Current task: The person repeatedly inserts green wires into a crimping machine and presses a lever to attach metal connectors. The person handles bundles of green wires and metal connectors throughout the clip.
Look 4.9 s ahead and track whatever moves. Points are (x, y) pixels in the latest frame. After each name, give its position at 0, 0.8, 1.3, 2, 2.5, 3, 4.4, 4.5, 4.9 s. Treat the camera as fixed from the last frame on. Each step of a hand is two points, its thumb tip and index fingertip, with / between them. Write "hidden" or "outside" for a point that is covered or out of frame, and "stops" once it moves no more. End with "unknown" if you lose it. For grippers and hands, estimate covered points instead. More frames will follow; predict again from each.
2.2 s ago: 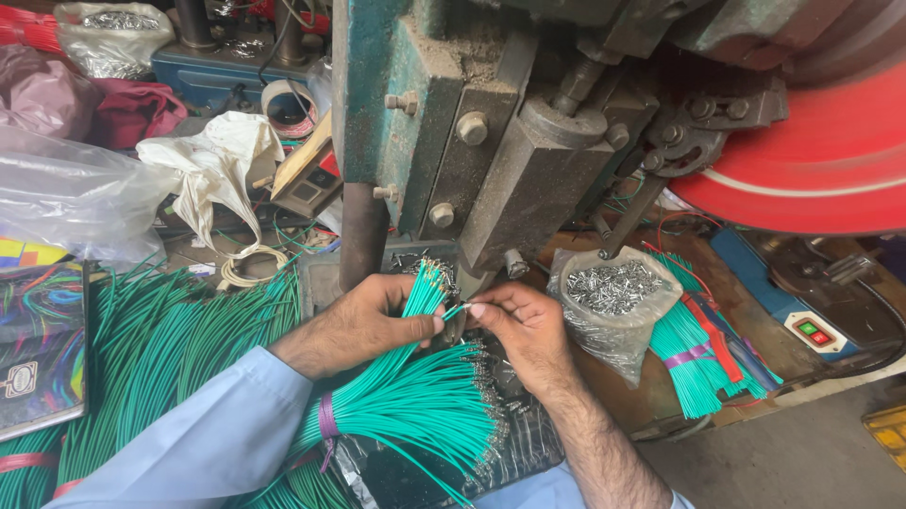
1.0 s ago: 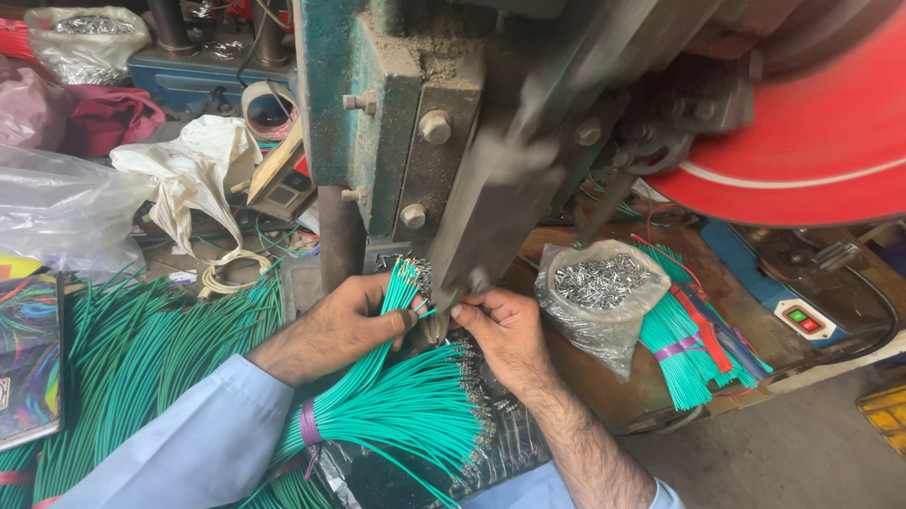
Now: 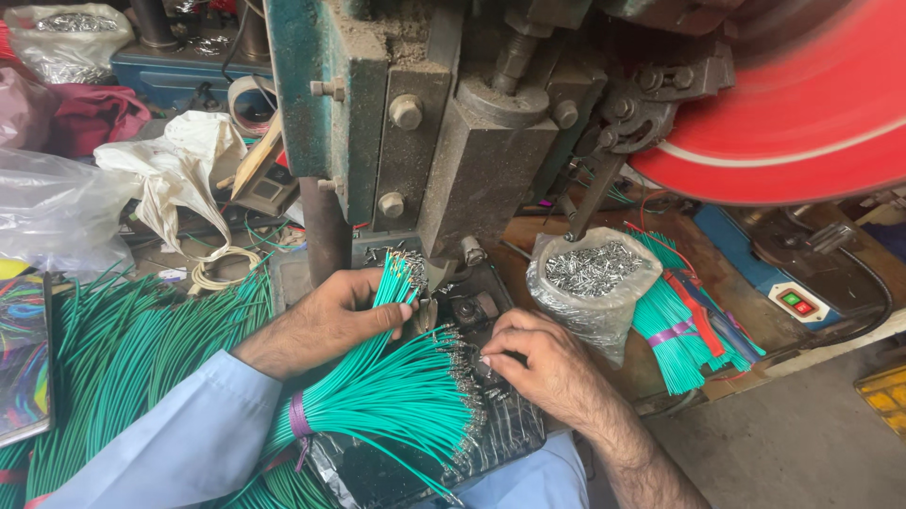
right hand: (491, 360)/(489, 351) (461, 298)/(456, 286) (446, 302)/(440, 297) (443, 303)/(436, 297) (489, 357)/(487, 348) (485, 353)/(485, 346) (445, 303)/(438, 296) stops

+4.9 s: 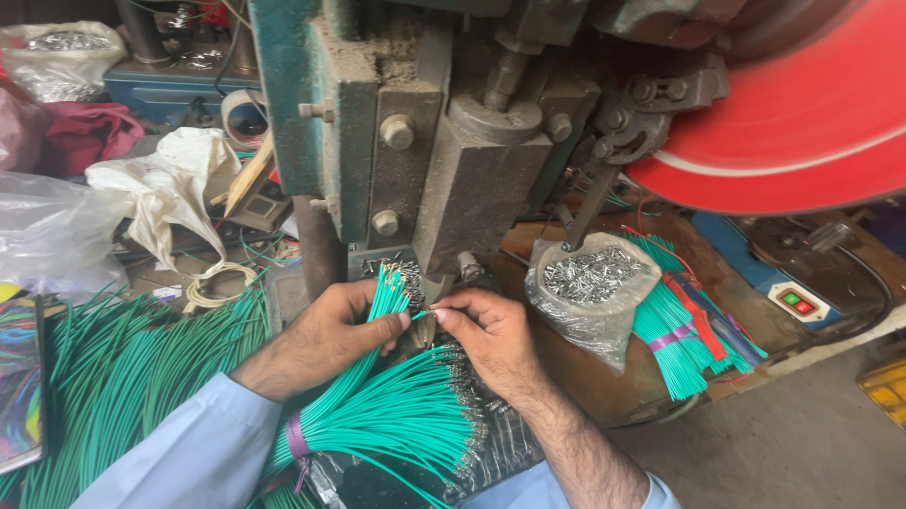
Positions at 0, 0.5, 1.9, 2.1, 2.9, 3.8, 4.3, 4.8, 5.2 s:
small metal connector: hidden hidden hidden hidden hidden hidden (490, 333) (456, 297) (439, 309)
left hand: (407, 323)/(413, 325) (406, 325)/(413, 327) (414, 332)/(428, 316) (415, 335)/(425, 322) (417, 339)/(427, 324) (411, 327)/(410, 338) (412, 332)/(418, 333) (413, 326)/(418, 327) (411, 323)/(415, 325)
right hand: (440, 315)/(435, 307) (441, 318)/(436, 309) (447, 315)/(438, 305) (447, 317)/(439, 306) (449, 325)/(443, 316) (495, 358)/(487, 346) (501, 343)/(490, 329) (474, 308)/(463, 298) (452, 311)/(445, 302)

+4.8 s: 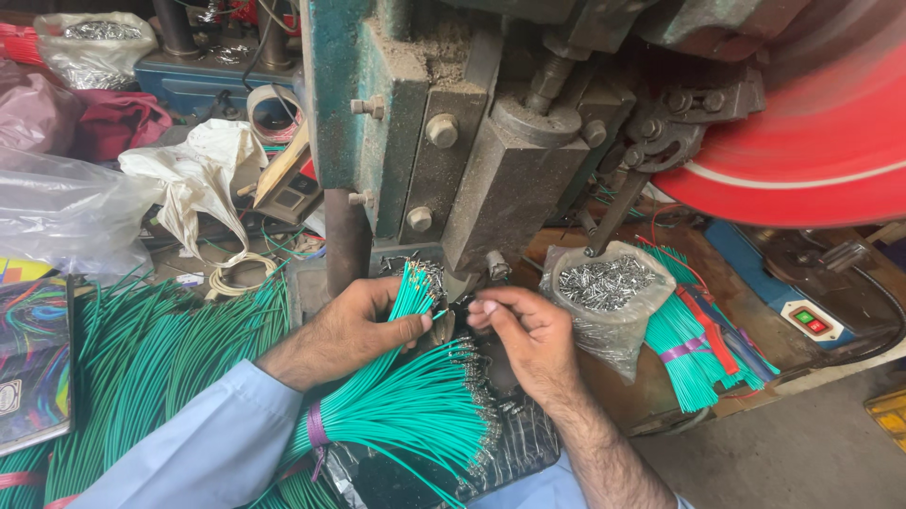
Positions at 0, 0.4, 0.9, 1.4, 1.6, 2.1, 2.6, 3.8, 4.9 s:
small metal connector: (471, 298) (454, 309) (450, 310) (450, 309) (450, 309) (446, 310) (445, 310) hidden hidden
left hand: (430, 324)/(435, 326) (428, 321)/(432, 324) (428, 322)/(435, 321) (427, 320)/(433, 321) (426, 320)/(432, 321) (426, 321)/(433, 320) (404, 310)/(408, 313) (418, 319)/(415, 330) (428, 323)/(430, 328)
right hand: (489, 310)/(478, 300) (467, 311)/(460, 303) (460, 314)/(453, 306) (459, 313)/(452, 305) (459, 313)/(452, 306) (458, 313)/(452, 306) (455, 316)/(448, 306) (509, 400)/(508, 393) (505, 374)/(506, 366)

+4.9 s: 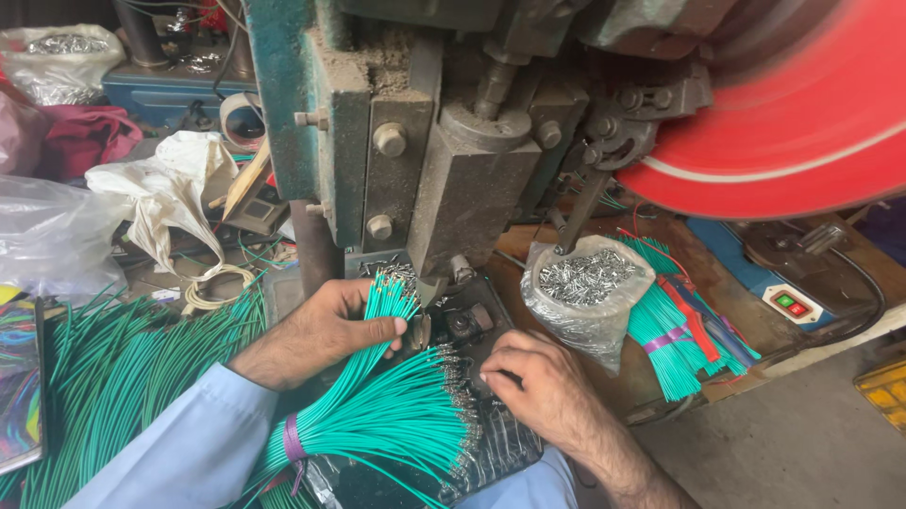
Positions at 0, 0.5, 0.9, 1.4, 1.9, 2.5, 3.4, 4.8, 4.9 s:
small metal connector: hidden (458, 311) (433, 310) (429, 313) hidden hidden hidden hidden hidden
right hand: (486, 373)/(487, 365) (474, 317)/(467, 312) (450, 306)/(443, 298) (439, 315)/(435, 311) (439, 318)/(432, 313) (498, 374)/(497, 368) (441, 318)/(436, 312) (499, 403)/(496, 393) (497, 403)/(493, 396)

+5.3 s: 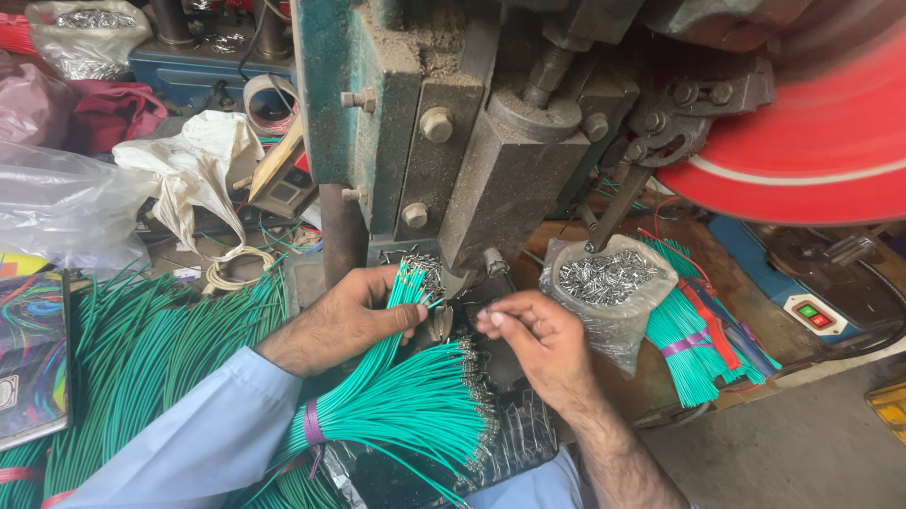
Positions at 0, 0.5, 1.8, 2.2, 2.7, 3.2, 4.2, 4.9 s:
small metal connector: (481, 312) (451, 305) stops
right hand: (496, 319)/(490, 311) (464, 308)/(457, 300) (458, 316)/(452, 303) stops

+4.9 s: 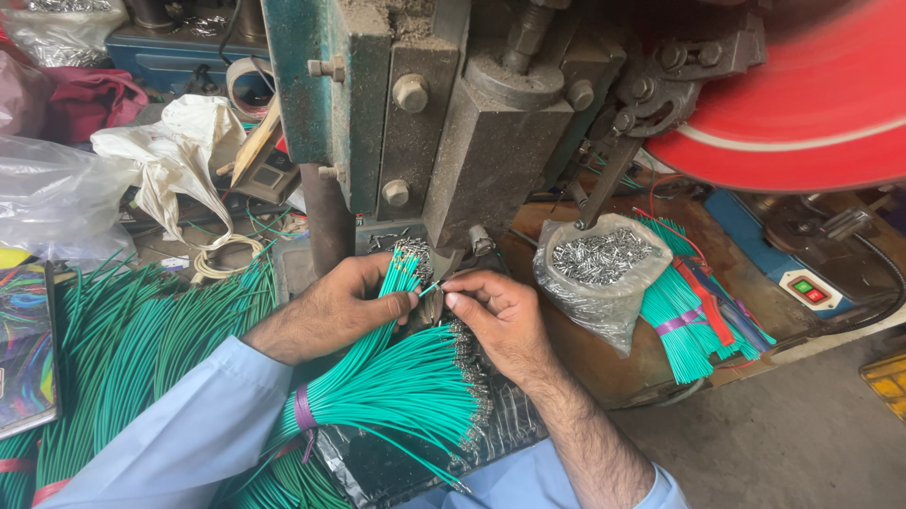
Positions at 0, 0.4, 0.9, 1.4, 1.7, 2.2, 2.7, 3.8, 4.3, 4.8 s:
left hand: (416, 303)/(427, 298) (416, 303)/(427, 300) (417, 302)/(431, 295) (416, 304)/(430, 296) (417, 306)/(427, 301) (421, 301)/(428, 295) (420, 292)/(430, 290) (412, 300)/(422, 301) (410, 313)/(414, 318) (413, 304)/(420, 313)
right hand: (453, 301)/(446, 287) (451, 299)/(445, 285) (452, 295)/(447, 285) (453, 296)/(449, 286) (459, 297)/(456, 285) (467, 290)/(463, 282) (460, 291)/(456, 282) (454, 298)/(447, 289) (598, 267)/(598, 252) (613, 243)/(607, 233)

